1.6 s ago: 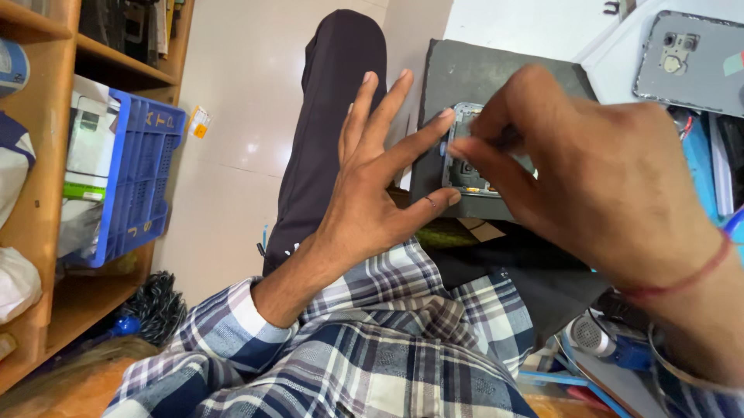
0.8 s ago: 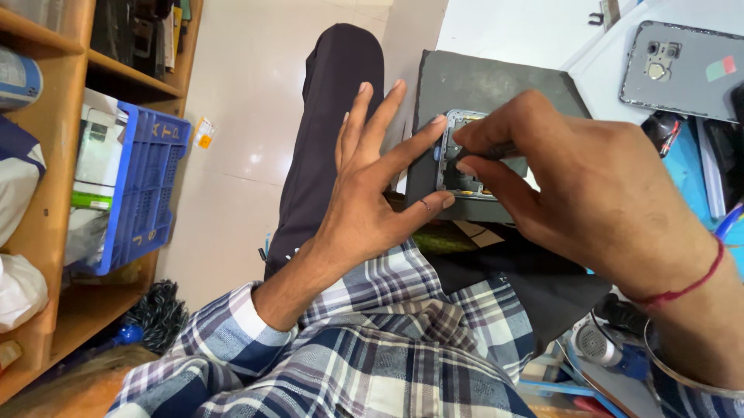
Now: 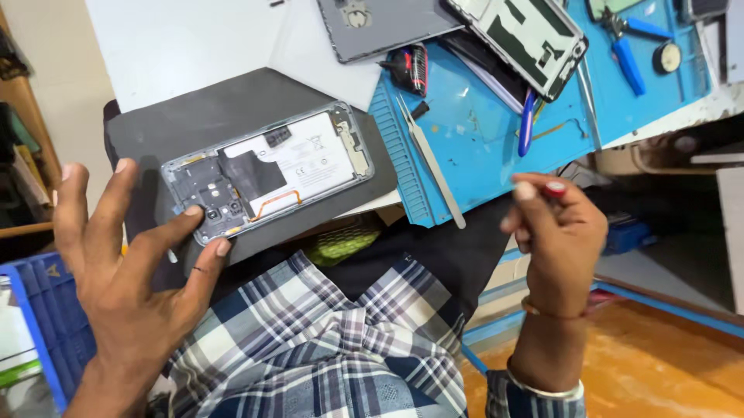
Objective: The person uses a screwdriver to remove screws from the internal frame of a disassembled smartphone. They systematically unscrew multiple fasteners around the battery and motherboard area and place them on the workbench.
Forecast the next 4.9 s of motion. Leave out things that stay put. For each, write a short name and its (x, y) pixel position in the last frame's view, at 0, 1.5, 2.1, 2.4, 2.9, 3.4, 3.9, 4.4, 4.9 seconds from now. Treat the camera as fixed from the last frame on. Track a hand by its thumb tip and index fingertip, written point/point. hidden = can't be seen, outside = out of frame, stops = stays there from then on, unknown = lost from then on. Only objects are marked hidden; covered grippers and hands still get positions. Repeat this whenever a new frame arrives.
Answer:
grey precision screwdriver with red cap: (551, 194) (249, 248) (242, 248) (234, 248) (375, 213) (313, 172) (192, 206) (197, 213) (203, 222)
left hand: (220, 245)/(190, 224) (226, 262)/(189, 236) (223, 264)/(186, 238) (223, 262)/(187, 235) (224, 254)/(186, 229) (210, 248)/(175, 234) (207, 254)/(175, 239) stops
right hand: (519, 186)/(516, 179) (226, 237)/(219, 228) (213, 239)/(202, 226) (210, 243)/(196, 221) (359, 215)/(398, 193) (284, 197)/(366, 141) (207, 221)/(191, 208) (211, 225)/(195, 213) (215, 232)/(204, 226)

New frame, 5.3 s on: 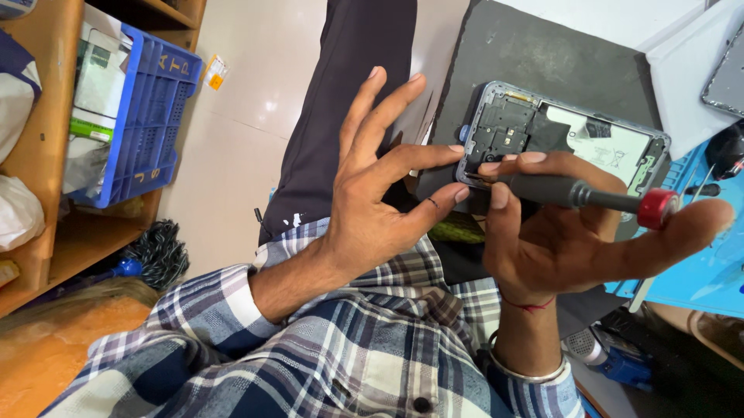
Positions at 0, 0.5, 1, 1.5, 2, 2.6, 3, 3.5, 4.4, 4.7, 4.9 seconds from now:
grey precision screwdriver with red cap: (570, 193) (528, 212) hidden hidden hidden hidden hidden outside outside (586, 161) (536, 126)
left hand: (456, 196)/(454, 164) (459, 196)/(455, 164) (455, 194)/(454, 163) (454, 194)/(449, 164) (459, 196)/(451, 168) (456, 190)/(451, 166) (446, 182)/(443, 155) (455, 180)/(446, 155) (474, 195)/(461, 145) (496, 218)/(487, 151) (497, 215)/(489, 157)
right hand: (503, 188)/(680, 237) (487, 197)/(613, 220) (480, 218)/(504, 191) (495, 188)/(554, 160) (489, 192)/(547, 183) (479, 201)/(520, 188) (493, 216)/(502, 178) (736, 277)/(738, 278) outside (584, 159)/(580, 142) (534, 129)/(525, 103)

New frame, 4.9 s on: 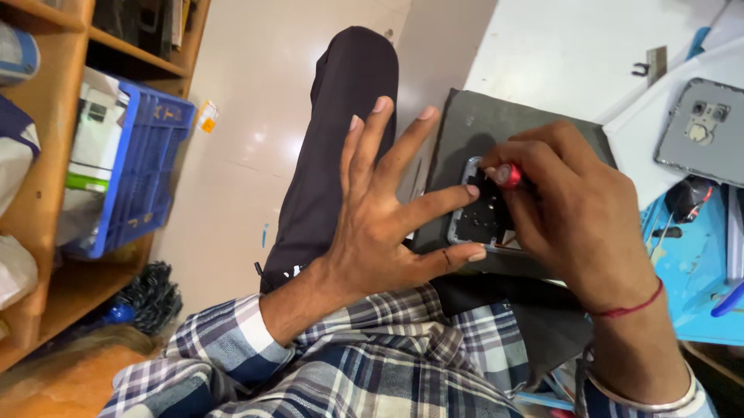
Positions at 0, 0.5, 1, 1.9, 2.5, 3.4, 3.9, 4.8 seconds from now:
grey precision screwdriver with red cap: (508, 176) (491, 186) (497, 177) (652, 133) (596, 150) (585, 155) (572, 163) (527, 187)
left hand: (482, 255)/(470, 204) (472, 250)/(464, 200) (468, 251)/(462, 199) (476, 250)/(466, 179) (479, 243)/(471, 172) (477, 244)/(470, 176) (477, 240)/(471, 170) (465, 231)/(467, 171)
right hand: (507, 178)/(496, 158) (494, 177)/(478, 158) (494, 175)/(473, 146) (632, 106)/(669, 67) (559, 162)/(706, 138) (534, 174)/(670, 178) (524, 181)/(661, 188) (499, 176)/(586, 214)

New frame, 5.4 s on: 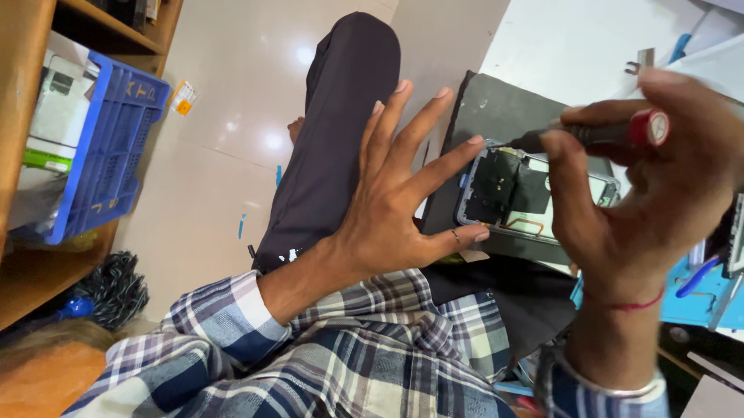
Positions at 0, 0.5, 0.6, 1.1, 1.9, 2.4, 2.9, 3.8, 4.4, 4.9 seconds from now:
grey precision screwdriver with red cap: (587, 136) (563, 143) (584, 125) (567, 121) (682, 253) (738, 317) (683, 289) (670, 281) (518, 214) (557, 203)
left hand: (485, 239)/(483, 148) (485, 236)/(486, 150) (484, 236)/(484, 150) (487, 231)/(486, 147) (473, 212)/(481, 145) (463, 210)/(485, 132) (464, 210)/(486, 131) (490, 223)/(493, 136) (488, 225)/(485, 136) (487, 224)/(485, 133)
right hand: (561, 146)/(636, 111) (528, 147)/(584, 106) (526, 132)/(596, 91) (534, 129)/(601, 102) (550, 140)/(605, 91) (717, 292)/(725, 277) (685, 266)/(689, 264) (634, 261)/(631, 260) (496, 184)/(501, 170) (530, 200)/(545, 160)

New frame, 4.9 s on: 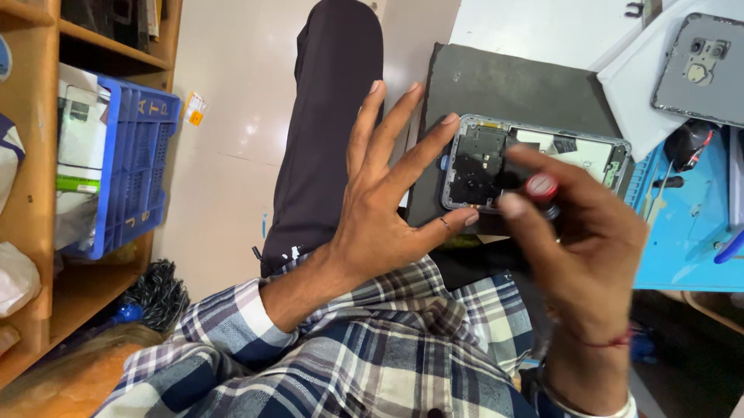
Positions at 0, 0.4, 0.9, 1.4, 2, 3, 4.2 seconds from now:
grey precision screwdriver with red cap: (539, 193) (743, 278) (722, 278) (586, 167) (573, 167) (503, 233) (515, 183)
left hand: (474, 221)/(455, 128) (478, 217)/(468, 158) (478, 217)/(469, 172) (472, 216)/(468, 169) (468, 215)/(464, 169) (460, 215)/(458, 171) (462, 217)/(445, 153)
right hand: (511, 193)/(521, 148) outside (684, 264)/(737, 275) (523, 177)/(679, 191) (517, 185)/(657, 203) (472, 196)/(491, 187) (483, 192)/(507, 147)

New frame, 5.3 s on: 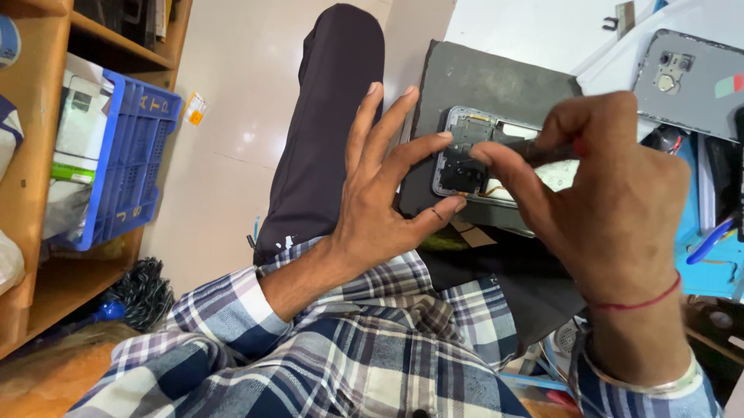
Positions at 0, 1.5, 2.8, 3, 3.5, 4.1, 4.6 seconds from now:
grey precision screwdriver with red cap: (537, 152) (725, 277) (719, 272) (693, 257) (668, 256) (637, 252) (726, 266)
left hand: (459, 205)/(444, 144) (464, 199)/(457, 135) (658, 229)/(698, 179) (658, 229)/(707, 189) (671, 225)/(742, 177) (568, 222)/(589, 185) (550, 215)/(570, 167)
right hand: (492, 179)/(560, 149) (693, 262)/outside (707, 246)/(719, 238) (697, 252)/(717, 239) (675, 252)/(689, 245) (630, 226)/(640, 227) (705, 233)/(698, 241)

